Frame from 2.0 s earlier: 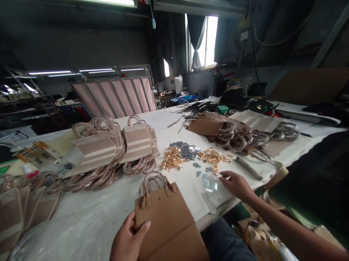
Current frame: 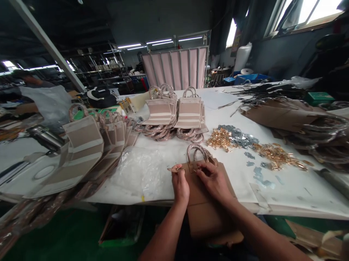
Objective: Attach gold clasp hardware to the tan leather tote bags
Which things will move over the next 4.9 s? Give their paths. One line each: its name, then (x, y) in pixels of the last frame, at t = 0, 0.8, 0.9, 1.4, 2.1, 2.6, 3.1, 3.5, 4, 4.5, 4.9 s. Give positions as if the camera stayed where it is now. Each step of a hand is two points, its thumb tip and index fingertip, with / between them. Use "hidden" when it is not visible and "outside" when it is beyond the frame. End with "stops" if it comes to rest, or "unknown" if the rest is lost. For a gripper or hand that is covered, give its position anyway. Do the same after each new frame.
tan leather tote bag panel: (208, 202) (206, 202) (206, 202) (205, 203) (205, 204) (207, 192) (217, 189) (215, 193) (215, 194) (216, 194) (222, 194)
gold clasp plate: (173, 170) (172, 178) (172, 179) (175, 180) (177, 178) (181, 167) (197, 165) (198, 165) (200, 165) (200, 165) hidden
gold clasp plate: hidden hidden hidden hidden hidden hidden (272, 160) (244, 167) (221, 166) (213, 166) (231, 161)
left hand: (181, 170)/(181, 167) (180, 170)/(181, 165) (180, 171)/(181, 165) (181, 171)/(180, 164) (182, 170)/(184, 165) (188, 163)/(181, 159) (204, 160)/(200, 151) (215, 160)/(220, 154) (216, 157)/(218, 160) (235, 159)/(235, 156) (223, 167)/(223, 159)
right hand: (199, 170)/(197, 167) (190, 175)/(186, 172) (190, 175)/(187, 172) (189, 173)/(187, 169) (189, 171)/(187, 166) (232, 167)/(230, 165) (275, 161)/(273, 162) (253, 165)/(241, 165) (224, 169)/(219, 163) (217, 168)/(213, 168) (232, 161)/(231, 164)

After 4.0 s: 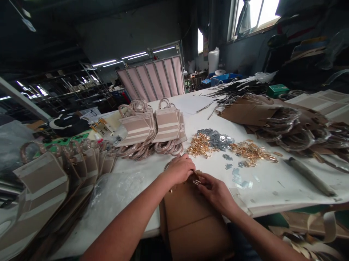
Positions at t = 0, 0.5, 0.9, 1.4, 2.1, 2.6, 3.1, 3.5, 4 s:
tan leather tote bag panel: (194, 217) (191, 219) (201, 215) (201, 213) (201, 220) (205, 230) (205, 229) (203, 224) (197, 217)
gold clasp plate: (196, 182) (188, 184) (206, 174) (210, 175) (211, 179) (210, 183) (210, 183) (211, 181) (198, 175)
left hand: (192, 172)/(195, 175) (208, 173)/(209, 168) (200, 182)/(200, 172) (203, 181)/(201, 169) (199, 183)/(197, 174) (203, 186)/(202, 182) (205, 185)/(203, 187) (203, 184)/(202, 187) (192, 181)/(196, 176)
right hand: (199, 185)/(195, 179) (192, 187)/(188, 187) (207, 174)/(208, 176) (212, 177)/(212, 180) (215, 183)/(212, 179) (215, 189)/(210, 184) (216, 188)/(212, 189) (214, 184)/(212, 170) (201, 175)/(202, 173)

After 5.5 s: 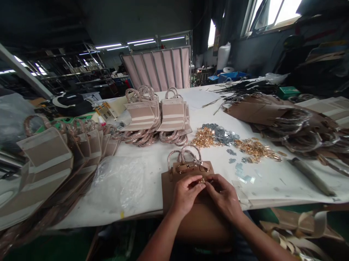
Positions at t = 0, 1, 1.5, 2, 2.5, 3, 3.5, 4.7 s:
left hand: (204, 184)/(202, 178) (206, 188)/(204, 183) (205, 186)/(203, 181) (203, 185)/(202, 181) (202, 183)/(201, 179) (202, 182)/(201, 179) (188, 178)/(182, 168) (181, 166)/(182, 163)
right hand: (205, 182)/(204, 180) (207, 186)/(207, 190) (207, 181)/(203, 183) (204, 179)/(205, 185) (206, 181)/(204, 183) (205, 180)/(203, 185) (199, 178)/(198, 178) (206, 170)/(201, 166)

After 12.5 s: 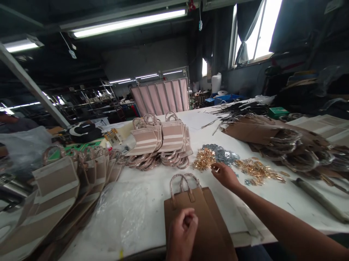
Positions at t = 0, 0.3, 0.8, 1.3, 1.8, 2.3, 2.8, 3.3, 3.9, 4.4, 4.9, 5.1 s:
tan leather tote bag panel: (199, 226) (200, 236) stops
gold twist lock: (213, 168) (199, 204) (197, 208) (198, 209) (196, 207) (196, 206) (197, 207) (199, 208) stops
left hand: (198, 216)/(196, 213) (195, 206)/(194, 197) (197, 209)/(197, 201) (200, 210)/(198, 205) (200, 211)/(197, 205) (199, 208)/(195, 201) (199, 209)/(196, 204) (201, 211)/(198, 206) (198, 208)/(196, 202) (202, 214)/(200, 203) (200, 211)/(198, 204) (201, 212)/(199, 206)
right hand: (213, 171)/(211, 168) (202, 207)/(203, 204) (198, 211)/(200, 213) (200, 212)/(198, 214) (201, 209)/(199, 211) (201, 208)/(199, 209) (201, 209)/(201, 214) (203, 211)/(202, 218) (202, 211)/(200, 211) (201, 208)/(202, 208) (200, 212)/(202, 213) (202, 213)/(203, 215)

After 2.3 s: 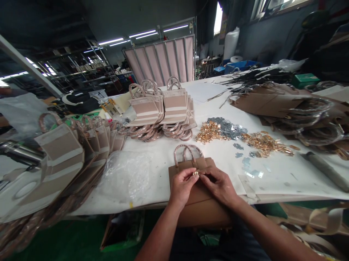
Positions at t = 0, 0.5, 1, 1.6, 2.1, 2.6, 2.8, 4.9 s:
right hand: (202, 175)/(199, 176) (202, 176)/(201, 180) (204, 178)/(202, 183) (202, 177)/(200, 178) (201, 175)/(202, 175) (201, 178)/(202, 180) (202, 179)/(203, 181) unknown

